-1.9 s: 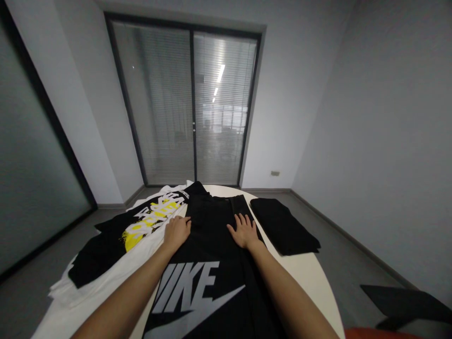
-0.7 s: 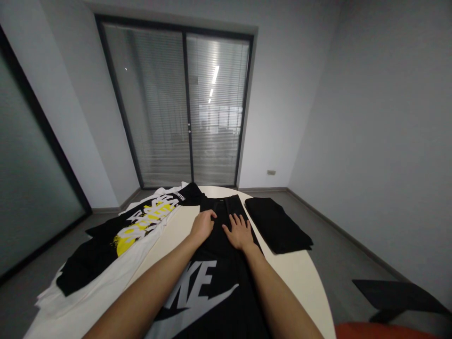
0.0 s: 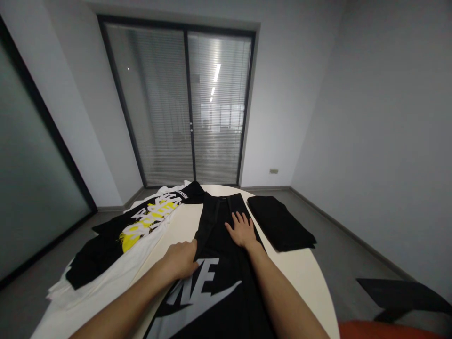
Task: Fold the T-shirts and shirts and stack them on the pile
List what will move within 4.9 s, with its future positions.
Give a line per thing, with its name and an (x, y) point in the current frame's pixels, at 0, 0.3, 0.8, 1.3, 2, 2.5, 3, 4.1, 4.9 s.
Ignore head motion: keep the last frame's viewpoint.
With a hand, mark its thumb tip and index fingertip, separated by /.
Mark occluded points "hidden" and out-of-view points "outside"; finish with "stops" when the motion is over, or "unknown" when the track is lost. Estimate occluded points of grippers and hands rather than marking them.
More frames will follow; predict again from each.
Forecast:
black Nike T-shirt: (220, 264) (223, 263) (225, 264) (226, 263) (227, 252) (226, 251) (226, 253) (224, 261) (223, 261)
left hand: (195, 263)/(195, 250) (211, 257)/(211, 245) (208, 307)/(218, 311) (219, 319)/(233, 327) (210, 285)/(225, 284) (205, 310)/(214, 309) (223, 320)/(234, 311) outside outside/(247, 302)

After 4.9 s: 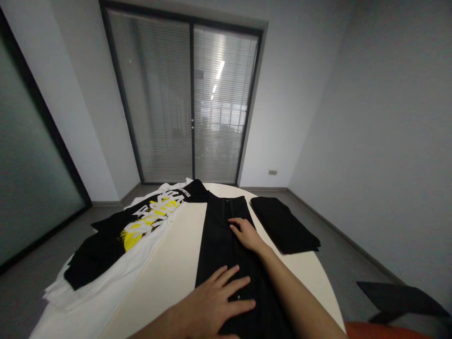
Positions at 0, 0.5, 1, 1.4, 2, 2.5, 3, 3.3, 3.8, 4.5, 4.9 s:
black Nike T-shirt: (230, 264) (228, 260) (228, 256) (230, 258) (234, 265) (226, 260) (227, 253) (228, 252) (229, 251) (231, 243) (229, 241)
left hand: outside/(258, 307) (236, 330)/(252, 301) (234, 332)/(250, 291) outside/(251, 295) (228, 281)/(231, 256) (208, 263)/(213, 247) outside/(233, 310) outside/(240, 320) outside (231, 286)/(225, 280) (230, 275)/(220, 276)
right hand: (231, 226)/(228, 221) (220, 213)/(224, 215) (226, 211)/(227, 207) (224, 220)/(227, 213) (228, 240)/(236, 223) (231, 250)/(230, 231) (231, 237)/(234, 223) (233, 232)/(234, 226) (234, 235)/(234, 229) (235, 300)/(233, 281) (230, 293)/(227, 278)

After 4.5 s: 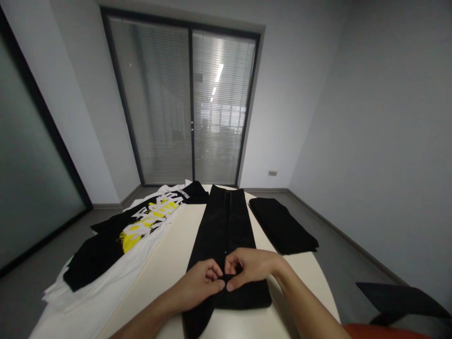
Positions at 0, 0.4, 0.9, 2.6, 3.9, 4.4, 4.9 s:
black Nike T-shirt: (227, 243) (226, 242) (229, 239) (222, 266) (223, 287) (220, 282) (219, 278)
left hand: (227, 285)/(221, 280) (226, 275)/(217, 276) (210, 324)/(219, 247) (200, 250)/(202, 261) (195, 287)/(198, 277) (195, 252)/(189, 248) (189, 248)/(192, 243)
right hand: (230, 299)/(230, 281) (226, 292)/(224, 278) (228, 285)/(224, 274) (228, 250)/(229, 249) (227, 254)/(226, 251) (233, 233)/(228, 220) (231, 233)/(227, 224)

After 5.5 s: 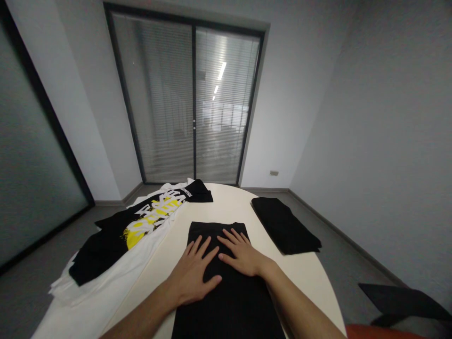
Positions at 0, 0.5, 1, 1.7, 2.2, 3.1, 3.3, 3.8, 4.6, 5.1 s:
black Nike T-shirt: (225, 275) (224, 266) (225, 272) (224, 275) (224, 271) (222, 258) (222, 256) (222, 257) (221, 258) (219, 251)
left hand: (218, 274)/(219, 245) (219, 272)/(222, 248) (196, 239)/(197, 241) (193, 242)/(189, 242) (196, 232)/(190, 234) (198, 240)/(203, 235) (199, 258)/(203, 249) (188, 272)/(196, 259) (197, 268)/(212, 241) (216, 285)/(222, 249)
right hand: (220, 255)/(217, 235) (228, 238)/(224, 228) (235, 240)/(238, 227) (239, 236)/(247, 235) (245, 230)/(247, 223) (255, 248)/(250, 239) (259, 257)/(256, 246) (261, 274)/(260, 263) (238, 300)/(229, 252) (233, 263)/(224, 235)

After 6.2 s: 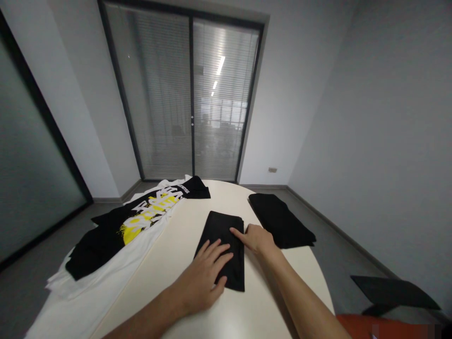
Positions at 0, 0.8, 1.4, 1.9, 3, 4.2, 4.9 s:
black Nike T-shirt: (223, 247) (237, 241) (265, 212) (276, 216) stops
black T-shirt with yellow and white print: (136, 221) (136, 221) (136, 221) (136, 221) (135, 216) (153, 223) (179, 244)
left hand: (224, 282)/(236, 257) (215, 257)/(216, 239) (208, 253)/(208, 238) unknown
right hand: (231, 228)/(246, 235) (246, 217)/(247, 217) (265, 189)/(267, 187) (284, 196)/(288, 194) (236, 230)/(238, 223) (233, 230)/(231, 227) (237, 236)/(237, 238)

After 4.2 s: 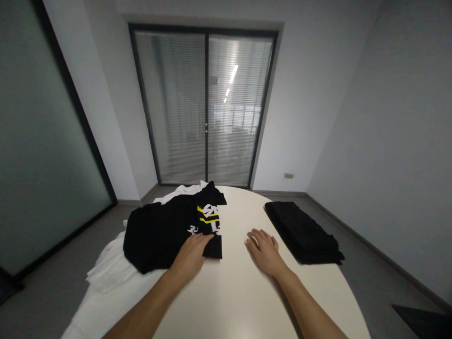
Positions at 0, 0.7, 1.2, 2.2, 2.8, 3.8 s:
black T-shirt with yellow and white print: (173, 228) (197, 251) (198, 246) (205, 283) (214, 286) (220, 291)
left hand: (197, 257)/(213, 237) (238, 307)/(245, 272) (217, 267)/(216, 240) (195, 250)/(209, 239) (202, 237)/(207, 231) (199, 241)/(192, 226)
right hand: (249, 240)/(247, 236) (254, 247)/(254, 249) (249, 260)/(251, 264) outside (250, 259)/(251, 242) (259, 242)/(262, 243)

